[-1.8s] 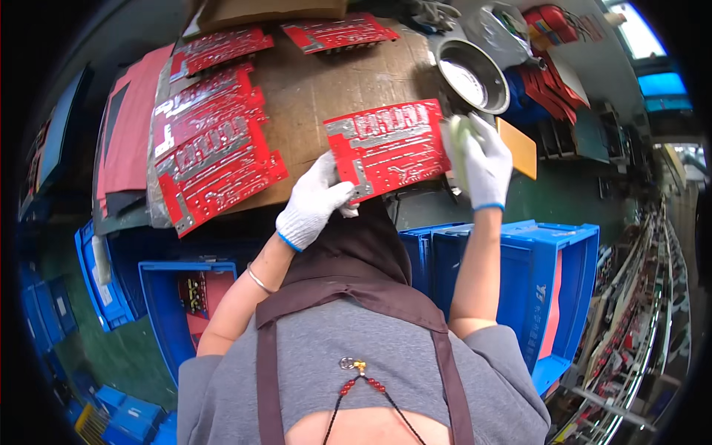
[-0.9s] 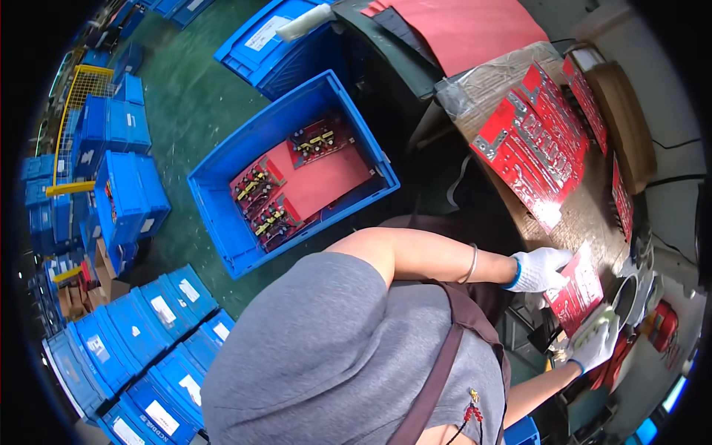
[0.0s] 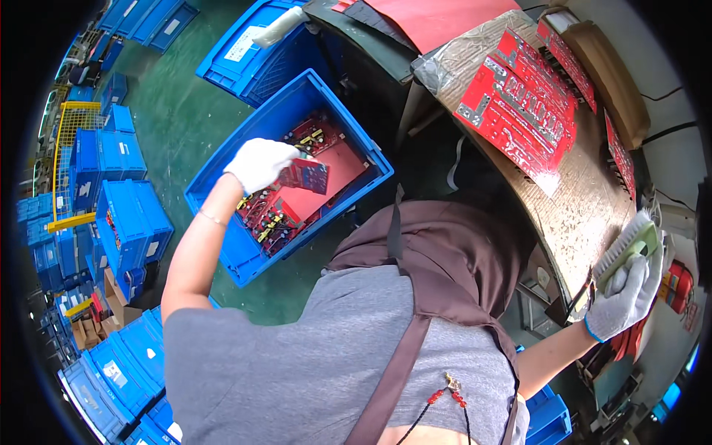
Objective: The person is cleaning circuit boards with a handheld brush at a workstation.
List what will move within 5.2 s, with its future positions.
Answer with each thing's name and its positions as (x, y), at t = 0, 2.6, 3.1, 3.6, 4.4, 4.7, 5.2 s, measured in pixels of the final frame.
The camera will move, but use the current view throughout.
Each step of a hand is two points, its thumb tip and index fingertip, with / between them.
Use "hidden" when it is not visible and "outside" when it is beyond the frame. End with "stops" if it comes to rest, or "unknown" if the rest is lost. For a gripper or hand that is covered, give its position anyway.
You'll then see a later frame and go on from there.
green scrub brush: (627, 249) outside outside outside (673, 274) (660, 271) (650, 285)
red circuit board: (304, 176) hidden hidden hidden (336, 172) hidden hidden
red foam sheet: outside outside (487, 425) outside (288, 66) (277, 171) (286, 177)
left hand: (285, 163)/(289, 158) (383, 9)/(373, 1) outside unknown
right hand: (638, 264)/(652, 249) (559, 419)/(569, 432) (493, 432)/outside outside (623, 274)/(640, 271) (621, 275)/(631, 273) (617, 291)/(627, 290)

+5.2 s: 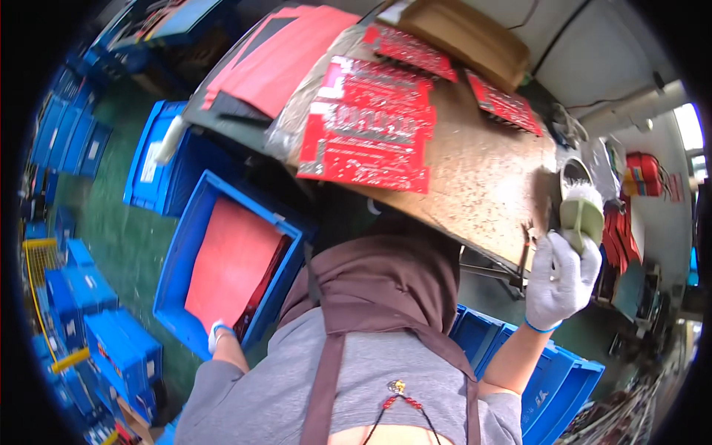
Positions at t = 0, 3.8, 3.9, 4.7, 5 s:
green scrub brush: (581, 214) (477, 192) (454, 190) (442, 168) (446, 190)
red circuit board: (365, 147) (478, 180) stops
red foam sheet: (234, 265) (250, 247) stops
left hand: (217, 326)/(219, 341) (410, 161)/(448, 181) (410, 161)/(446, 181) (402, 159)/(440, 174) (403, 159)/(443, 178)
right hand: (544, 241)/(552, 235) (483, 193)/(480, 174) (461, 194)/(458, 172) (448, 173)/(445, 151) (450, 199)/(439, 176)

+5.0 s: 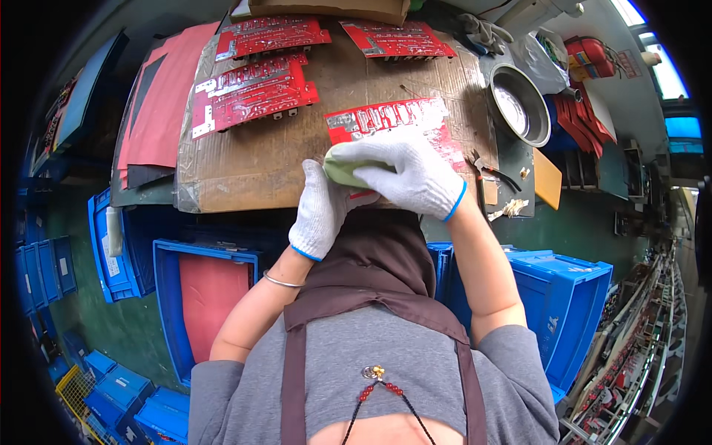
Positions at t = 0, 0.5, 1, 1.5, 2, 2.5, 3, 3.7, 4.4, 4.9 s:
green scrub brush: (354, 167) (416, 134) (444, 129) (432, 114) (375, 177) (382, 183) (434, 118) (410, 134) (458, 110) (490, 146)
red circuit board: (395, 133) (392, 147) (396, 143) (397, 147) (396, 143) (393, 145) (386, 158) (387, 152) (403, 153) (399, 154)
left hand: (296, 156)/(354, 148) (301, 158)/(357, 152) (363, 174)/(362, 159) (371, 191)/(360, 167) (348, 184)/(351, 174) (292, 170)/(344, 158) (367, 207)/(360, 169) (370, 197)/(365, 170) (368, 191)/(368, 171) (360, 193)/(358, 169)
right hand: (362, 174)/(340, 156) (417, 131)/(402, 119) (447, 123)/(428, 111) (426, 95)/(417, 83) (371, 192)/(371, 164) (380, 201)/(379, 176) (437, 117)/(436, 98) (409, 131)/(410, 108) (460, 96)/(463, 78) (501, 140)/(506, 123)

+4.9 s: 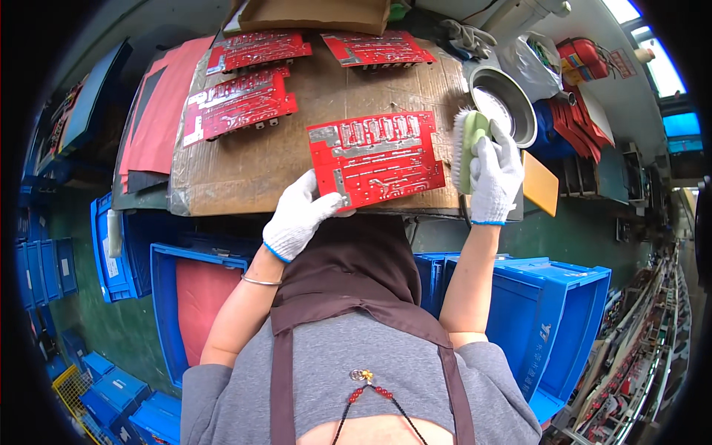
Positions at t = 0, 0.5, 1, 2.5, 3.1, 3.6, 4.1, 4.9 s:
green scrub brush: (469, 147) (442, 116) (433, 94) (378, 138) (387, 142) (382, 151) (381, 157) (515, 84)
red circuit board: (376, 159) (379, 158) (379, 160) hidden (228, 281) (204, 303) (227, 279) (220, 292)
red foam sheet: (206, 303) (206, 303) (206, 303) (192, 324) (188, 321) (188, 312) stops
left hand: (337, 197)/(338, 175) (341, 195)/(343, 172) (341, 195)/(342, 169) (216, 269)/(216, 273) (234, 289)/(235, 280) (198, 300)/(202, 292) (227, 282)/(232, 279) (184, 123)/(189, 118)
right hand: (479, 140)/(485, 123) (446, 109)/(445, 93) (436, 88)/(438, 68) (384, 137)/(388, 106) (393, 140)/(399, 109) (385, 154)/(389, 126) (384, 154)/(387, 126) (522, 79)/(528, 67)

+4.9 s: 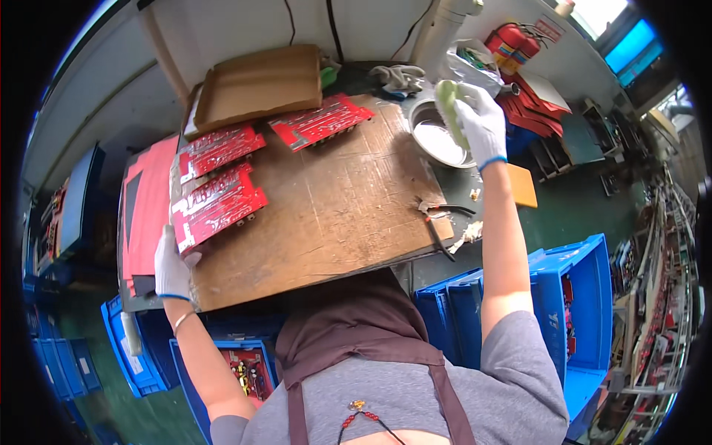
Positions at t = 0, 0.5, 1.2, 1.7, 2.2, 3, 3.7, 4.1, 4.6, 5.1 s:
green scrub brush: (449, 109) (446, 124) (345, 198) (287, 245) (349, 200) (345, 180) (279, 204) (309, 190) (358, 212) (388, 198)
red circuit board: (218, 207) (287, 216) (320, 211) (319, 202) (323, 211) (329, 211) (330, 216) (331, 214) (320, 215) (329, 212)
left hand: (173, 230)/(176, 223) (234, 241)/(239, 233) (260, 246)/(284, 229) (240, 252)/(288, 226) (242, 252)/(289, 232) (305, 249)/(300, 234) (304, 250)/(301, 234) (302, 250)/(298, 233) (239, 245)/(287, 228) (235, 242)/(285, 225)
right hand: (453, 103)/(456, 88) (444, 114)/(445, 104) (339, 188)/(327, 176) (291, 248)/(281, 239) (341, 194)/(334, 185) (334, 173)/(326, 170) (268, 202)/(260, 196) (295, 186)/(286, 178) (349, 208)/(337, 198) (379, 193)/(369, 188)

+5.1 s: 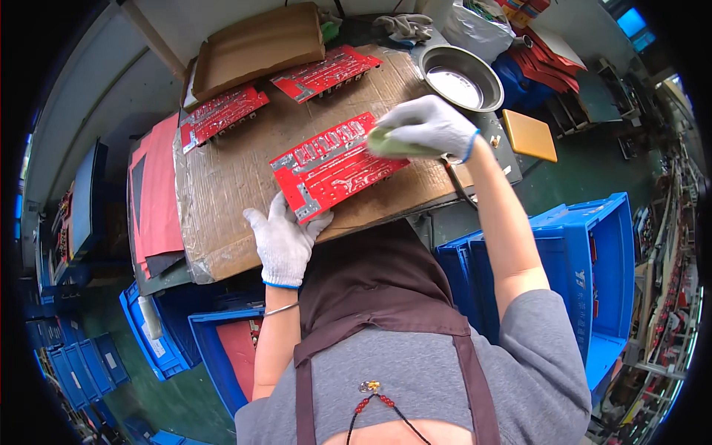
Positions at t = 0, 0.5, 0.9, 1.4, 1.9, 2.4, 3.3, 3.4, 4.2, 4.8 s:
green scrub brush: (398, 144) (404, 157) (402, 151) (396, 138) (371, 144) (370, 140) (449, 141) (455, 142) (390, 101) (372, 129)
red circuit board: (337, 165) (332, 168) (334, 167) (335, 163) (335, 163) (333, 167) (339, 168) (341, 168) (255, 271) (240, 322)
left hand: (241, 207)/(292, 183) (238, 209)/(296, 186) (240, 211)/(297, 187) (244, 206)/(300, 186) (246, 202)/(301, 185) (255, 198)/(302, 184) (286, 200)/(304, 189) (293, 201)/(306, 188) (223, 329)/(224, 304) (224, 352)/(225, 352)
right hand: (388, 138)/(377, 135) (395, 153)/(381, 147) (392, 145)/(380, 137) (391, 129)/(379, 126) (364, 140)/(352, 134) (360, 133)/(351, 127) (440, 127)/(440, 111) (448, 128)/(449, 112) (394, 88)/(392, 66) (372, 121)/(365, 97)

